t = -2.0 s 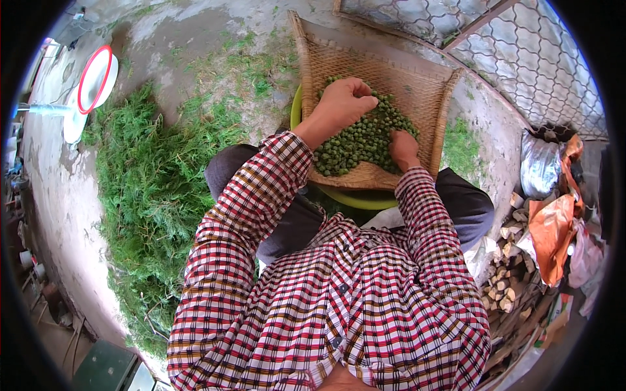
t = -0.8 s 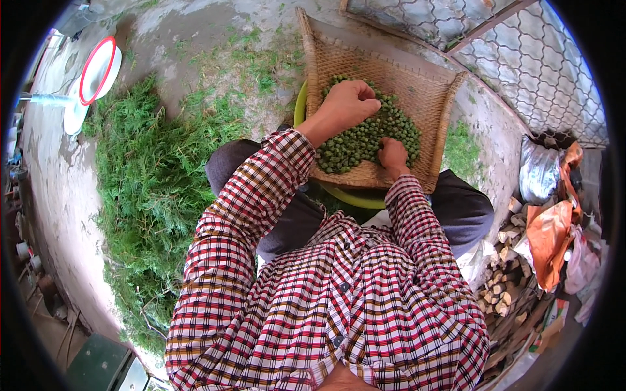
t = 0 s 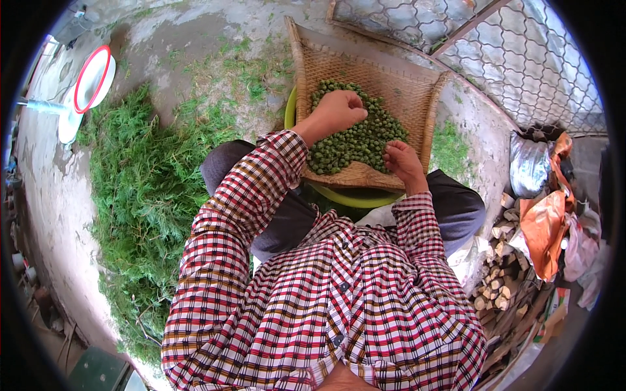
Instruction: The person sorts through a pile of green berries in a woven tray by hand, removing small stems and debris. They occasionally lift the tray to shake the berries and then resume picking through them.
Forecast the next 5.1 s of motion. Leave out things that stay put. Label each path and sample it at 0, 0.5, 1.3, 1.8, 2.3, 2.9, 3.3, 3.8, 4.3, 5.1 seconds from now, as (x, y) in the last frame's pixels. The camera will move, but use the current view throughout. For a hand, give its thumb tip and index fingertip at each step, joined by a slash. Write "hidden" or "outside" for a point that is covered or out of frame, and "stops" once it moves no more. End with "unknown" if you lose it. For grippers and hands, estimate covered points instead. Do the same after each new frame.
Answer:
left hand: (364, 113)/(358, 111) (368, 148)/(367, 149) (347, 153)/(345, 147) (351, 152)/(348, 144) (352, 150)/(347, 142) (357, 150)/(354, 140) (363, 148)/(359, 149) (354, 152)/(352, 148) (356, 154)/(352, 147) (364, 153)/(359, 145)
right hand: (387, 146)/(387, 145) (373, 149)/(372, 147) (406, 162)/(410, 159) (404, 156)/(405, 156) (405, 158)/(407, 160) (396, 147)/(396, 149) (361, 152)/(360, 152) (367, 209)/(369, 207) (395, 164)/(397, 159) (397, 155)/(395, 155)

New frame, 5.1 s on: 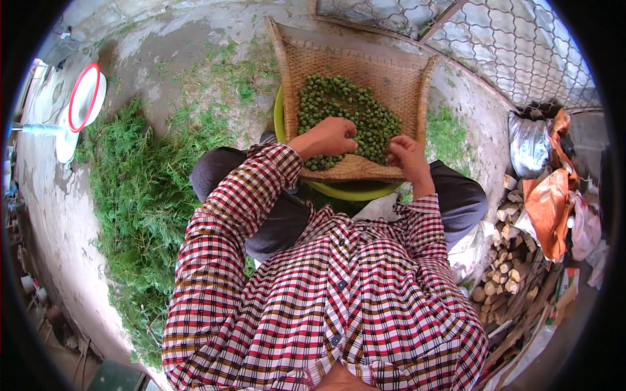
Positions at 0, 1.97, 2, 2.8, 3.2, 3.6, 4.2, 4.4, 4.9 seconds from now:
left hand: (354, 146)/(350, 138) (354, 121)/(347, 119) (354, 121)/(348, 119) (307, 49)/(309, 49) (306, 58)/(307, 57) (321, 60)/(322, 62) (331, 70)/(330, 72) (327, 77)/(327, 79) (331, 82)/(330, 85)
right hand: (390, 145)/(388, 145) (387, 158)/(389, 159) (386, 158)/(388, 159) (360, 129)/(363, 119) (337, 154)/(328, 142) (332, 155)/(321, 142) (333, 149)/(325, 135) (330, 156)/(322, 142) (333, 152)/(326, 144)

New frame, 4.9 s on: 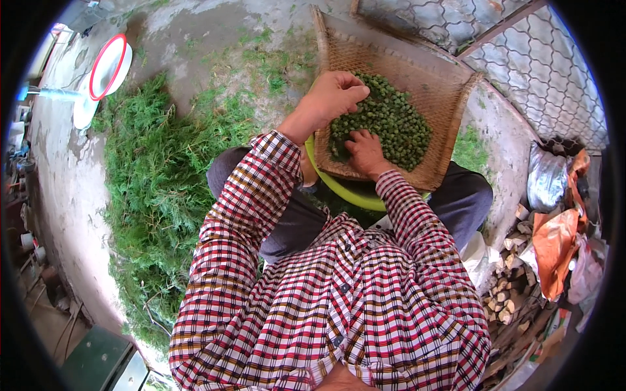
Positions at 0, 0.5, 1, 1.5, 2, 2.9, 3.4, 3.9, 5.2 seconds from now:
woven wicker tray: (389, 107) (389, 107) (389, 107) (389, 107) (389, 107) (389, 107) (389, 107) (372, 102) (358, 119)
pile of green berries: (381, 120) (380, 120) (376, 123) (384, 121) (383, 119) (383, 121) (384, 125) (376, 116) (359, 138)
left hand: (366, 90)/(364, 92) (367, 96)/(363, 99) (372, 97)/(368, 99) (373, 100)/(369, 101) (375, 99)/(370, 103) (369, 104)/(365, 105) (348, 102)/(342, 107) (347, 166)/(348, 151) (336, 193)/(333, 188)
right hand: (355, 156)/(350, 147) (366, 149)/(368, 147) (410, 130)/(411, 123) (347, 158)/(337, 143) (391, 118)/(393, 101) (408, 135)/(413, 120) (446, 151)/(448, 137) (470, 192)/(471, 182) (495, 164)/(491, 152)

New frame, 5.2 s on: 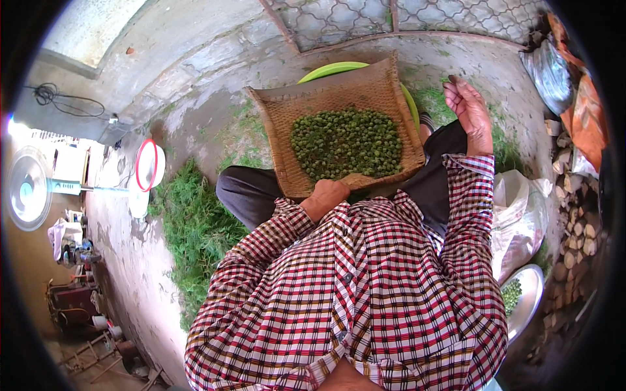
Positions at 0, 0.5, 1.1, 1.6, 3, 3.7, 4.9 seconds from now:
woven wicker tray: (339, 129) (330, 137) stops
left hand: (340, 196)/(338, 194) (331, 184)/(330, 179) (322, 170)/(317, 169) (309, 146)/(310, 141) (342, 141)/(344, 137) (335, 145)/(335, 145) (318, 139)/(307, 135)
right hand: (460, 84)/(452, 77) (371, 67)/(370, 59) (362, 79)/(362, 72) (351, 79)/(353, 73) (349, 77)/(350, 71) (348, 80)/(349, 75) (349, 85)/(348, 78)

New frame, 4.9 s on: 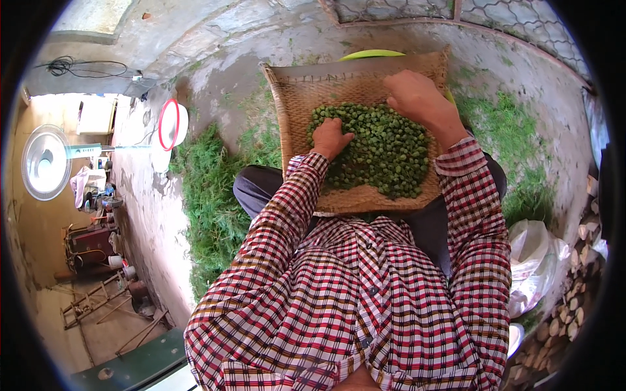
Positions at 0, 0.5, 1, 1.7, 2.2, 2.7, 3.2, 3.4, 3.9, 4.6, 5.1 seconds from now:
left hand: (349, 136)/(339, 128) (343, 133)/(340, 134) (336, 121)/(337, 124) (327, 131)/(324, 126) (335, 139)/(334, 142) (322, 118)/(326, 115) (333, 112)/(332, 108) (330, 112)/(330, 111) (331, 113)/(329, 114) (347, 115)/(347, 116) (325, 128)/(325, 126)
right hand: (393, 99)/(394, 89) (394, 101)/(396, 92) (393, 105)/(395, 97) (393, 107)/(395, 98) (393, 102)/(393, 99) (393, 102)/(394, 100) (389, 108)/(392, 100) (390, 109)/(393, 101) (392, 103)/(392, 104) (372, 118)/(365, 101) (388, 131)/(387, 124)

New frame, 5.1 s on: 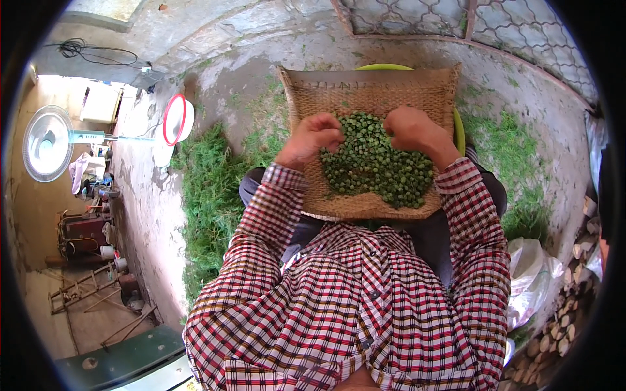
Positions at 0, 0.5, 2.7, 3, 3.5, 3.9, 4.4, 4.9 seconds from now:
left hand: (339, 132)/(339, 130) (311, 113)/(309, 98) (343, 91)/(343, 86) (342, 99)/(346, 97) (343, 103)/(344, 100) (266, 101)/(262, 94) (329, 123)/(329, 121) (347, 131)/(344, 125)
right hand: (400, 140)/(399, 133) (398, 129)/(396, 117) (408, 140)/(410, 127) (408, 138)/(410, 127) (407, 138)/(413, 128) (410, 129)/(414, 117) (407, 123)/(413, 114) (406, 124)/(412, 113)

